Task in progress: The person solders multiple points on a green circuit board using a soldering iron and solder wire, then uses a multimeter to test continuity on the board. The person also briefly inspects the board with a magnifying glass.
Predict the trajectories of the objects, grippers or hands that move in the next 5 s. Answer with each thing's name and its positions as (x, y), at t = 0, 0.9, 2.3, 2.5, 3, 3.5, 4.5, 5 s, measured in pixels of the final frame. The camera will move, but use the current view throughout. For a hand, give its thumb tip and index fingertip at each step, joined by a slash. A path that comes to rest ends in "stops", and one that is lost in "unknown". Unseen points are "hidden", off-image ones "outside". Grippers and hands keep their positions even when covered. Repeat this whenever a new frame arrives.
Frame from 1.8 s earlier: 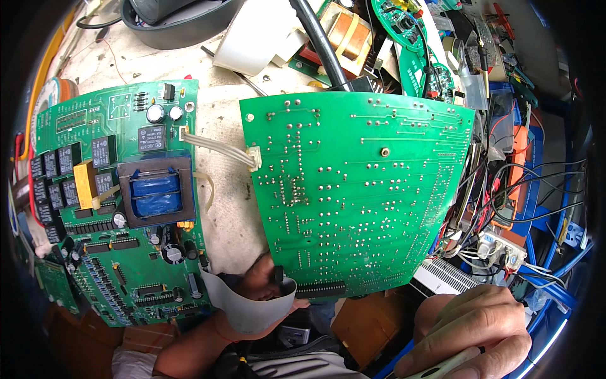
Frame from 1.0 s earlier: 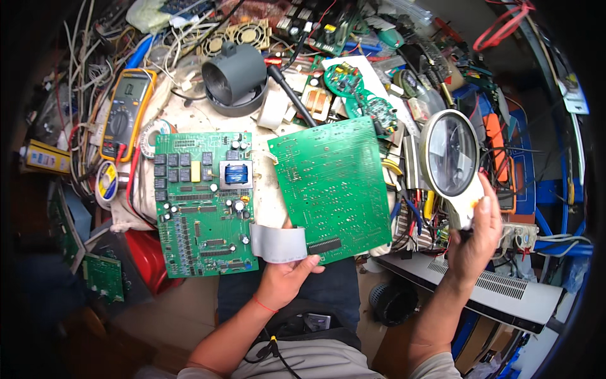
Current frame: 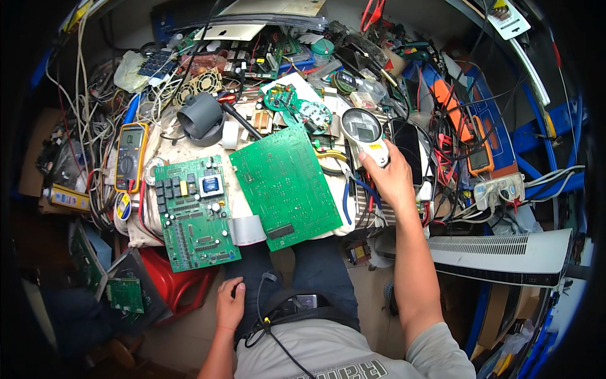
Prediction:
white magnifying glass: (365, 134) (375, 134) (375, 134) (375, 134) (375, 134) (375, 134) (367, 99) (356, 103)
left hand: (242, 284)/(240, 277) (258, 238)/(240, 228) (254, 244)/(236, 233) stops
right hand: (361, 156)/(386, 141) (350, 167)/(352, 157) (369, 194)/(374, 182) (372, 195)/(375, 182) (375, 193)/(373, 183) (379, 180)/(388, 164) (386, 133)/(392, 125) (373, 138)/(379, 128)

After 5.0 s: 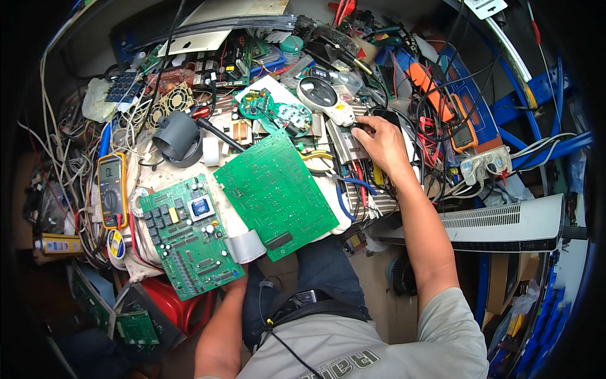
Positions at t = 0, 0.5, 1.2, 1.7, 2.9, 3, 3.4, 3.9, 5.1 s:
green circuit board with bare solder side: (276, 195) (276, 196) (225, 224) (255, 211) (276, 202) stops
black smartphone: (390, 123) (390, 123) (390, 123) (390, 123) (400, 134) (404, 136) (393, 135) stops
silver rectangular device: (346, 142) (346, 142) (346, 142) (346, 142) (346, 142) (346, 142) (346, 142) (364, 131) (358, 144)
right hand: (355, 131)/(360, 120) (320, 202)/(324, 181) (238, 297)/(229, 252) (293, 275)/(287, 244) (399, 157)/(409, 141) (401, 157)/(409, 141) (346, 160)/(363, 137) (375, 140)/(373, 136) (357, 148)/(365, 126)

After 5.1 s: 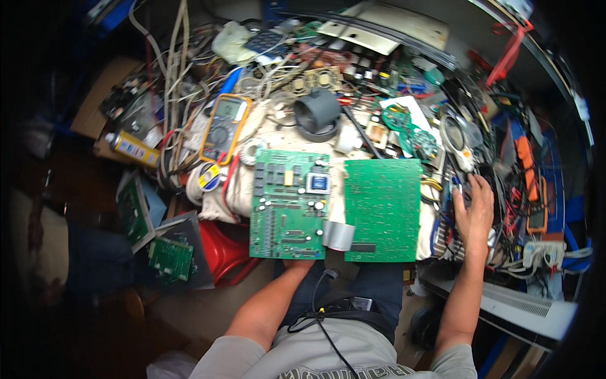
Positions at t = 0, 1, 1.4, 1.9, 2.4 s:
silver rectangular device: (459, 189) (463, 205) stops
metal tweezers: hidden (230, 199) (211, 217) (349, 274) (407, 224)
left hand: (315, 241)/(303, 228) (240, 198)/(230, 200) (222, 218)/(221, 222) (328, 284)/(328, 280) (299, 292)/(298, 293)
right hand: (458, 192)/(471, 176) (409, 260)/(419, 234) (386, 284)/(392, 259) (334, 292)/(328, 277) (370, 229)/(372, 222)

